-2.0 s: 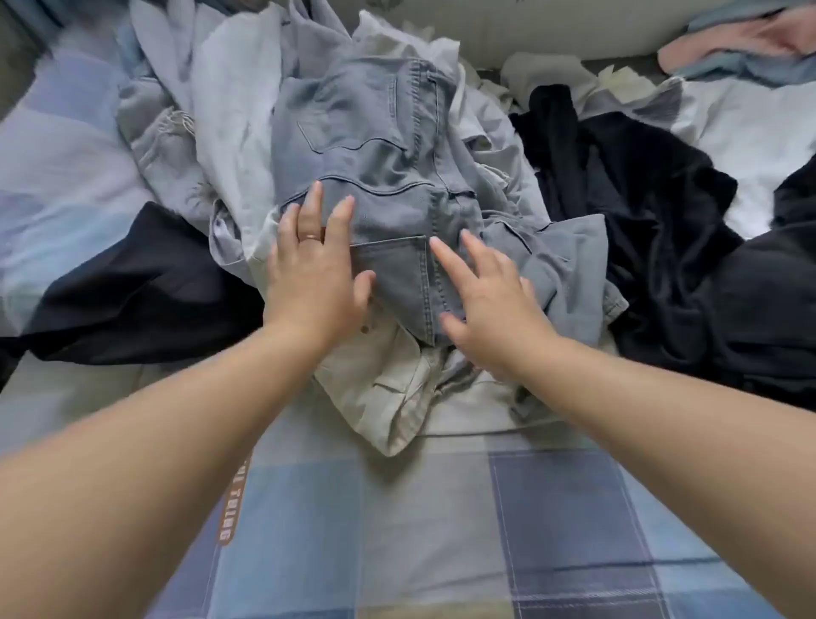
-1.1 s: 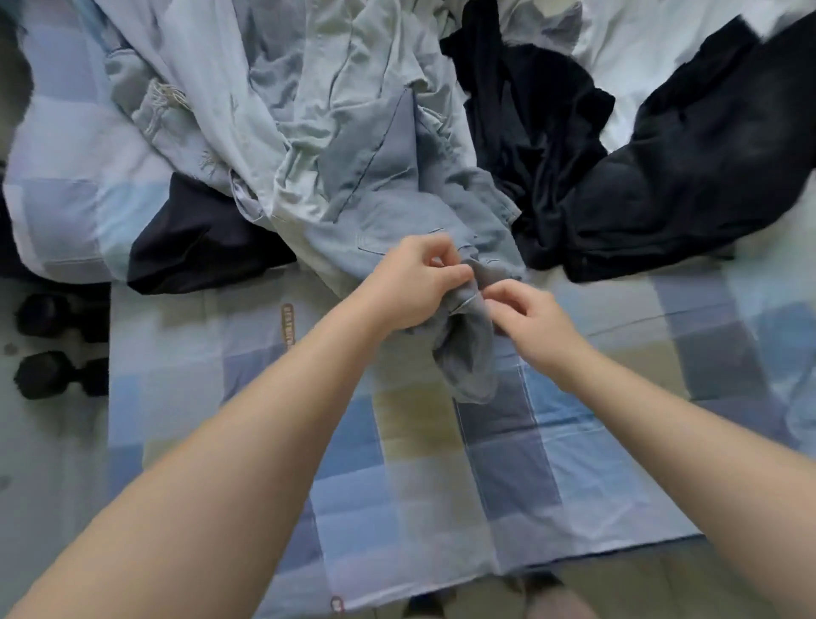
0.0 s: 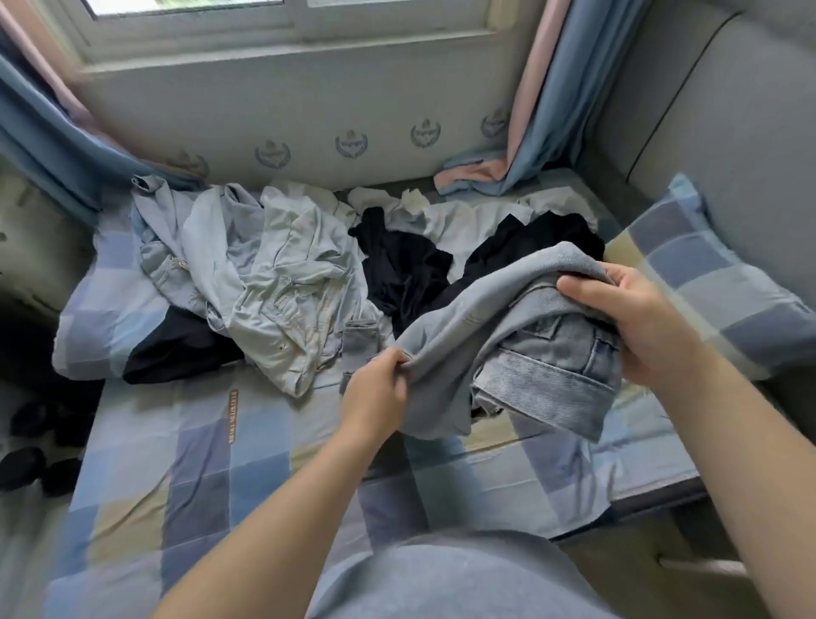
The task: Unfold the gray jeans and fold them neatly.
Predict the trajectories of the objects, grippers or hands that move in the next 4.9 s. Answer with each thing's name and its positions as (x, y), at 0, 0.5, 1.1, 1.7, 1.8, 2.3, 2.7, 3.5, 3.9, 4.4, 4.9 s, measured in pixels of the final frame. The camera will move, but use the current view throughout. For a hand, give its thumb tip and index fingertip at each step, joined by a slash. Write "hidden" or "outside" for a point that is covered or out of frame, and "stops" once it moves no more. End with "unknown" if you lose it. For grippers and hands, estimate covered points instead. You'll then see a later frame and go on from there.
gray jeans: (510, 345) (463, 391) (454, 417) (514, 403) (501, 406) (428, 453) (457, 428) (458, 402) (524, 436) (451, 417) (531, 442)
left hand: (405, 374)/(412, 371) (462, 298)/(462, 318) (399, 316)/(393, 319) (460, 352)/(464, 378) (434, 330)/(439, 363) (392, 301)/(418, 322) (412, 332)/(396, 313) (414, 320)/(400, 282) (515, 397)/(512, 359) (380, 300)/(408, 298) (486, 379)/(483, 361)
right hand: (558, 287)/(536, 286) (499, 413)/(502, 366) (479, 362)/(468, 363) (579, 295)/(557, 298) (580, 297)/(582, 284) (465, 391)/(445, 382) (463, 314)/(459, 342) (496, 375)/(495, 370) (485, 327)/(492, 335) (492, 395)/(500, 399) (488, 310)/(487, 331)

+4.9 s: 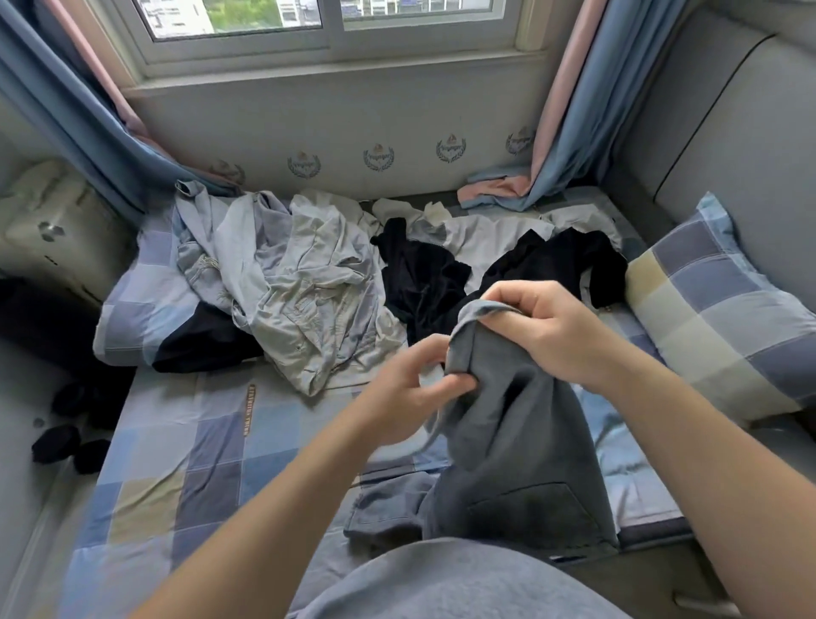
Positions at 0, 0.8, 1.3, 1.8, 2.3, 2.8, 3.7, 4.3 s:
gray jeans: (510, 440) (420, 401) (496, 455) (434, 418) (460, 423) (442, 403) (440, 423) (475, 405)
left hand: (472, 378)/(473, 362) (355, 283)/(344, 283) (471, 367)/(475, 373) (356, 328)/(355, 320) (429, 345)/(429, 326) (358, 347)/(340, 324) (423, 310)/(441, 316) (463, 325)/(443, 336)
right hand: (473, 310)/(470, 330) (478, 390)/(473, 406) (467, 333)/(472, 331) (492, 392)/(491, 388) (505, 323)/(502, 285) (505, 362)/(496, 362) (480, 327)/(452, 283) (455, 231)/(463, 252)

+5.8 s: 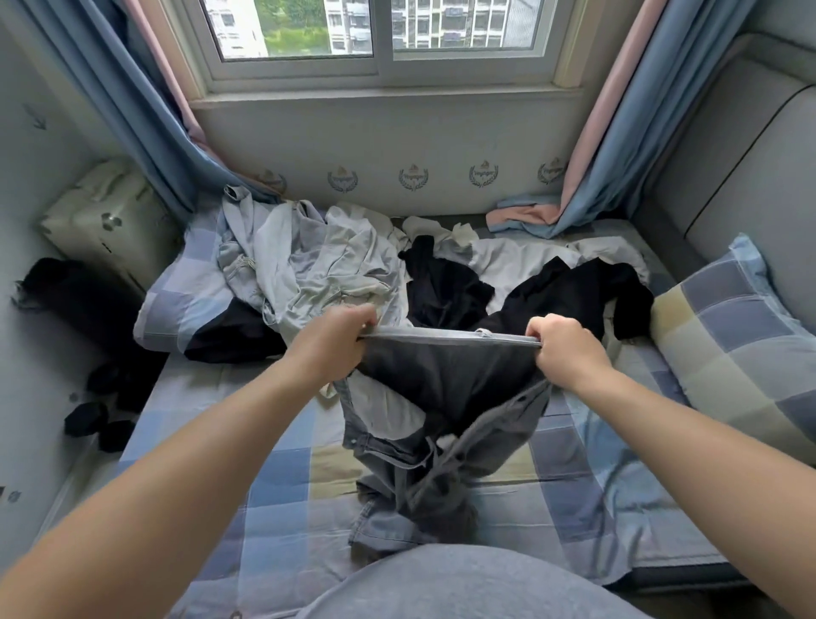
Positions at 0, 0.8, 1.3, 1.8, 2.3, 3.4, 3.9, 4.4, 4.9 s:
gray jeans: (440, 415) (420, 417) (418, 407) (423, 410) (412, 300) outside outside outside outside
left hand: (356, 338)/(367, 330) (310, 377)/(298, 380) (289, 362)/(288, 357) (283, 360)/(299, 350) (261, 180)/(250, 193) outside outside outside outside
right hand: (547, 348)/(532, 348) (589, 333)/(559, 331) (590, 330)/(559, 324) (563, 323)/(548, 325) (574, 169)/(577, 174) outside outside outside outside

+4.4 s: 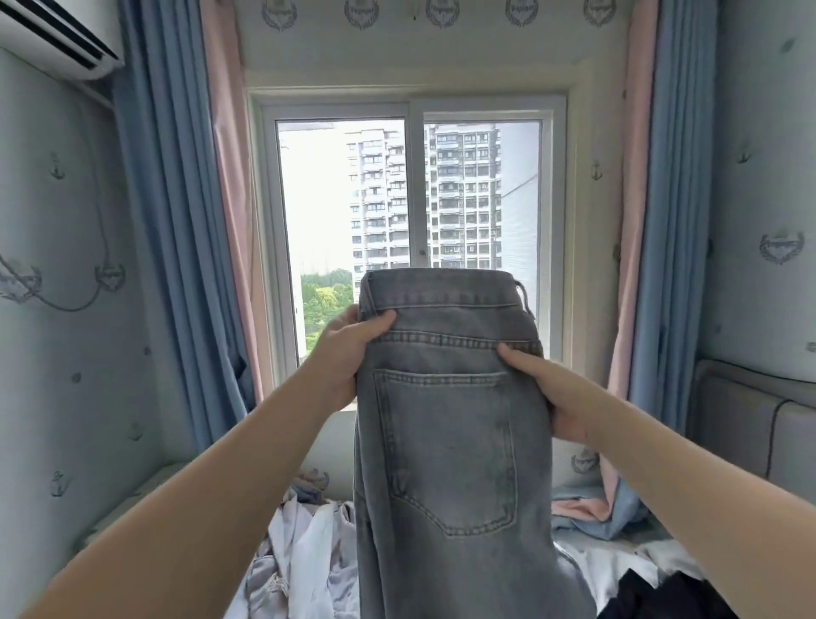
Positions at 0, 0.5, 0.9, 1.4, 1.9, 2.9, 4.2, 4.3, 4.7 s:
gray jeans: (453, 447) (287, 389) outside hidden outside outside outside outside outside
left hand: (397, 319)/(392, 311) (252, 241)/(247, 243) (139, 217)/(151, 261) outside/(24, 341) (288, 456)/(283, 483) outside outside outside outside
right hand: (493, 352)/(479, 370) (382, 244)/(394, 256) (394, 219)/(407, 243) (783, 231)/(805, 293) (447, 460)/(458, 469) outside outside outside outside

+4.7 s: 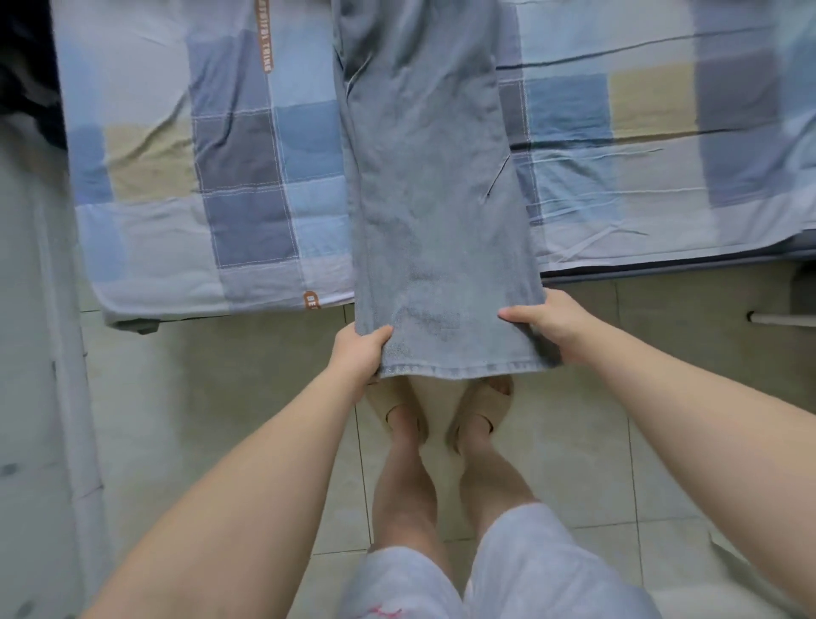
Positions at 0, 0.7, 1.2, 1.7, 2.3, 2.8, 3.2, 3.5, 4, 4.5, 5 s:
gray jeans: (436, 179) (457, 229) (588, 523) (610, 416) (434, 84) (432, 138) (429, 140) (435, 163) (446, 183) (442, 99) (436, 151)
left hand: (392, 330)/(391, 323) (388, 489)/(376, 492) outside (446, 492)/(458, 535) outside (375, 49)/(373, 64) (399, 201)/(377, 206) (419, 272)/(404, 271) (413, 305)/(399, 315) (353, 92)/(365, 93) (423, 159)/(411, 128)
right hand: (497, 318)/(499, 303) (609, 506)/(606, 491) outside (773, 443)/(792, 459) outside (485, 35)/(489, 44) (477, 189)/(512, 184) (494, 257)/(511, 260) (534, 297)/(540, 299) (540, 75)/(542, 75) (450, 150)/(455, 116)

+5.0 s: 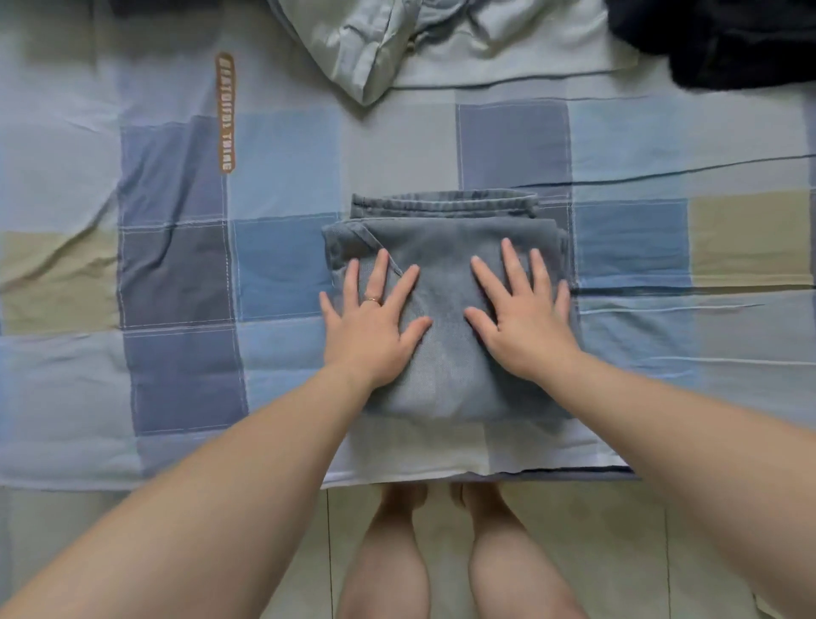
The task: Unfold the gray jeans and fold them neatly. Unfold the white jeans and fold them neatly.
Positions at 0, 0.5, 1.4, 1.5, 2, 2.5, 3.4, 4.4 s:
gray jeans: (446, 306) (446, 306) (337, 426) (250, 417) outside outside stops
white jeans: (351, 38) (351, 38) (351, 38) (351, 38) (351, 38) (351, 38) (351, 38) outside
left hand: (428, 317)/(414, 267) (420, 314)/(386, 250) (201, 406)/(223, 412) (125, 407)/(153, 412) outside outside (18, 224)/(36, 198) (343, 35)/(333, 54)
right hand: (466, 309)/(476, 258) (478, 313)/(512, 249) (416, 389)/(432, 360) (327, 389)/(346, 362) (66, 384)/(75, 362) outside/(9, 336) (173, 234)/(202, 197) (403, 91)/(399, 30)

